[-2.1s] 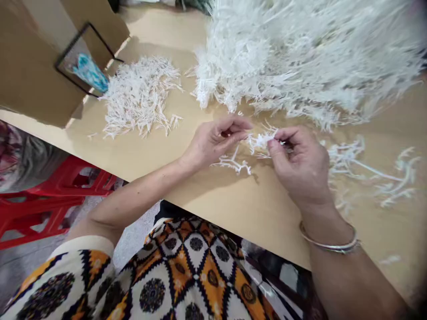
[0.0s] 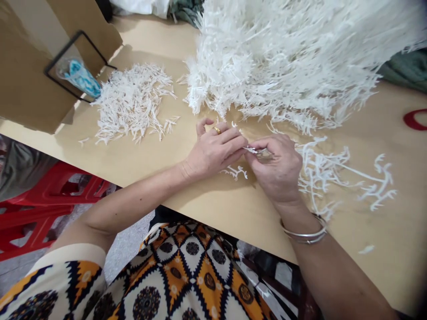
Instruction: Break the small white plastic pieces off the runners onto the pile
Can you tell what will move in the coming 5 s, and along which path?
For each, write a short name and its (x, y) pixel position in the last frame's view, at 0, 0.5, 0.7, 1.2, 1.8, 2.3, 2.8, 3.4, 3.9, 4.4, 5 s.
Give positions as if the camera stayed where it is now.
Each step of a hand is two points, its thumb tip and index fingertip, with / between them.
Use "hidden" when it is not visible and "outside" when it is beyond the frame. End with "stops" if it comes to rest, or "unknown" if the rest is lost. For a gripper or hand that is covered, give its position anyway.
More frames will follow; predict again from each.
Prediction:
white branched plastic runner: (310, 166) (313, 166) (331, 169) (327, 167) (308, 163) (328, 166) (343, 176) (338, 167) (287, 169) (271, 166) (263, 158)
left hand: (248, 149)/(241, 148) (238, 146)/(234, 151) (237, 139)/(229, 145) (217, 109)/(203, 108) (243, 143)/(237, 143) (224, 126)/(219, 130) (190, 101)/(181, 87) (238, 150)/(244, 151) (236, 152)/(241, 154) (247, 147)/(248, 133) (222, 118)/(228, 112)
right hand: (245, 150)/(249, 152) (255, 145)/(253, 148) (272, 141)/(273, 143) (257, 143)/(264, 144) (246, 144)/(249, 144) (264, 138)/(274, 144) (286, 131)/(275, 130) (264, 150)/(270, 143) (278, 135)/(274, 133) unknown

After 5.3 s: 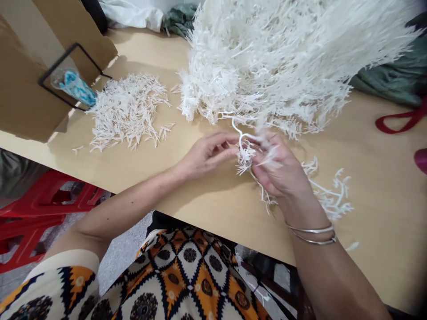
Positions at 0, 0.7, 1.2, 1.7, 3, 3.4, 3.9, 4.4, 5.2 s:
white branched plastic runner: (252, 162) (250, 161) (250, 159) (256, 156) (297, 175) (304, 175) (273, 164) (276, 181) (249, 180)
left hand: (234, 148)/(238, 145) (238, 154)/(234, 148) (235, 156)/(230, 149) (238, 163)/(235, 145) (232, 160)/(239, 158) (225, 158)/(230, 160) (221, 159)/(223, 159) (234, 149)/(232, 149) (229, 139)/(226, 138)
right hand: (245, 154)/(259, 142) (238, 153)/(249, 143) (240, 153)/(246, 133) unknown

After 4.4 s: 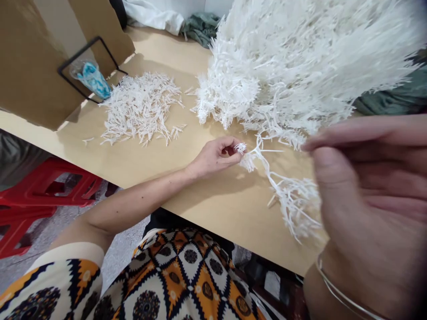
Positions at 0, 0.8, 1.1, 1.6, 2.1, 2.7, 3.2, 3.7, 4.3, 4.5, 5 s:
white branched plastic runner: (284, 188) (257, 185) (256, 183) (257, 189) (252, 192) (256, 189) (254, 188) (249, 189) (254, 189) (256, 188) (251, 191)
left hand: (245, 154)/(241, 154) (242, 144)/(237, 143) (235, 143)/(233, 141) (240, 145)/(236, 143) (234, 150)/(231, 149) (188, 113)/(186, 98) (236, 150)/(231, 149) (236, 141)/(231, 145) (218, 130)/(217, 119) (234, 152)/(230, 146) (194, 110)/(190, 112)
right hand: (310, 146)/(321, 120) (235, 149)/(237, 146) (245, 145)/(246, 146) (241, 149)/(238, 147) (235, 151)/(233, 154) (238, 148)/(239, 150) (237, 147)/(239, 148) (238, 147)/(241, 151) (232, 148)/(237, 150) (232, 148)/(237, 150) (227, 156)/(228, 156)

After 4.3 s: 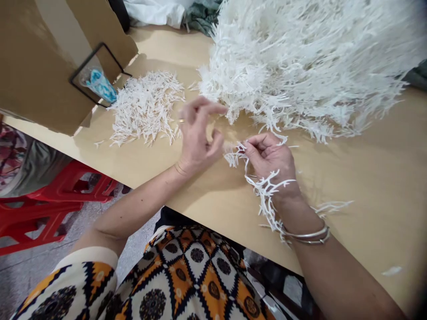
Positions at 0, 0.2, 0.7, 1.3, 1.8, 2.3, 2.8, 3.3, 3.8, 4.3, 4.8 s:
white branched plastic runner: (266, 188) (268, 188) (263, 192) (267, 190) (267, 191) (265, 190) (262, 190) (268, 190) (262, 186) (279, 184) (275, 191)
left hand: (223, 125)/(222, 114) (243, 148)/(239, 141) (197, 105)/(193, 108) (243, 141)/(240, 141) (233, 137)/(235, 141) (243, 146)/(240, 145) (235, 139)/(234, 147) (215, 119)/(213, 115) (240, 142)/(227, 152) (202, 119)/(198, 112) (252, 143)/(238, 145)
right hand: (240, 144)/(246, 146) (240, 144)/(246, 146) (235, 152)/(236, 153) (243, 144)/(250, 139) (238, 151)/(243, 151) (243, 150)/(245, 148) (239, 151)/(244, 151) (244, 148)/(249, 149) (244, 146)/(247, 147) (262, 138)/(265, 139) (247, 142)/(254, 135)

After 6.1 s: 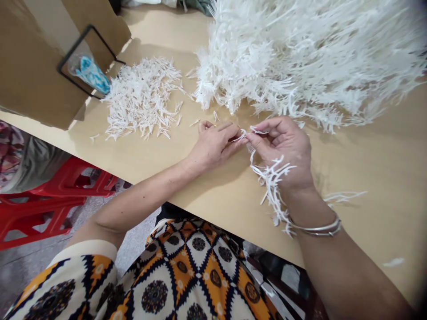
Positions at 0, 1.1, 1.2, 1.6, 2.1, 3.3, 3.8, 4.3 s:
white branched plastic runner: (272, 178) (274, 180) (273, 181) (283, 167) (275, 178) (290, 172) (309, 176) (309, 176)
left hand: (253, 139)/(235, 145) (248, 132)/(240, 128) (250, 136)/(235, 140) (256, 153)/(244, 158) (258, 141)/(242, 143) (219, 125)/(221, 121) (217, 127)/(217, 115) (243, 153)/(261, 142)
right hand: (245, 137)/(255, 131) (249, 135)/(257, 130) (248, 136)/(254, 131) (260, 125)/(268, 122) (248, 135)/(255, 131) (284, 125)/(286, 103) (357, 116)/(372, 92) (373, 196)/(362, 173)

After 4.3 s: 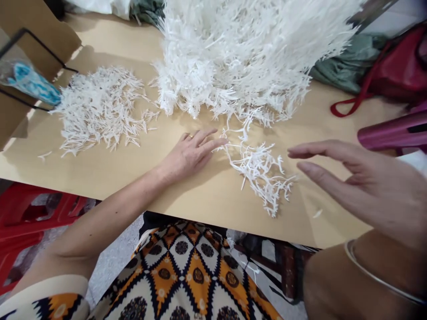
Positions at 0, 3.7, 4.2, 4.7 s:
white branched plastic runner: (259, 167) (250, 181) (298, 168) (367, 149)
left hand: (210, 152)/(222, 141) (210, 152)/(213, 151) (202, 132)/(203, 129) (199, 128)/(200, 127)
right hand: (294, 171)/(287, 156) (269, 184)/(268, 153) unknown

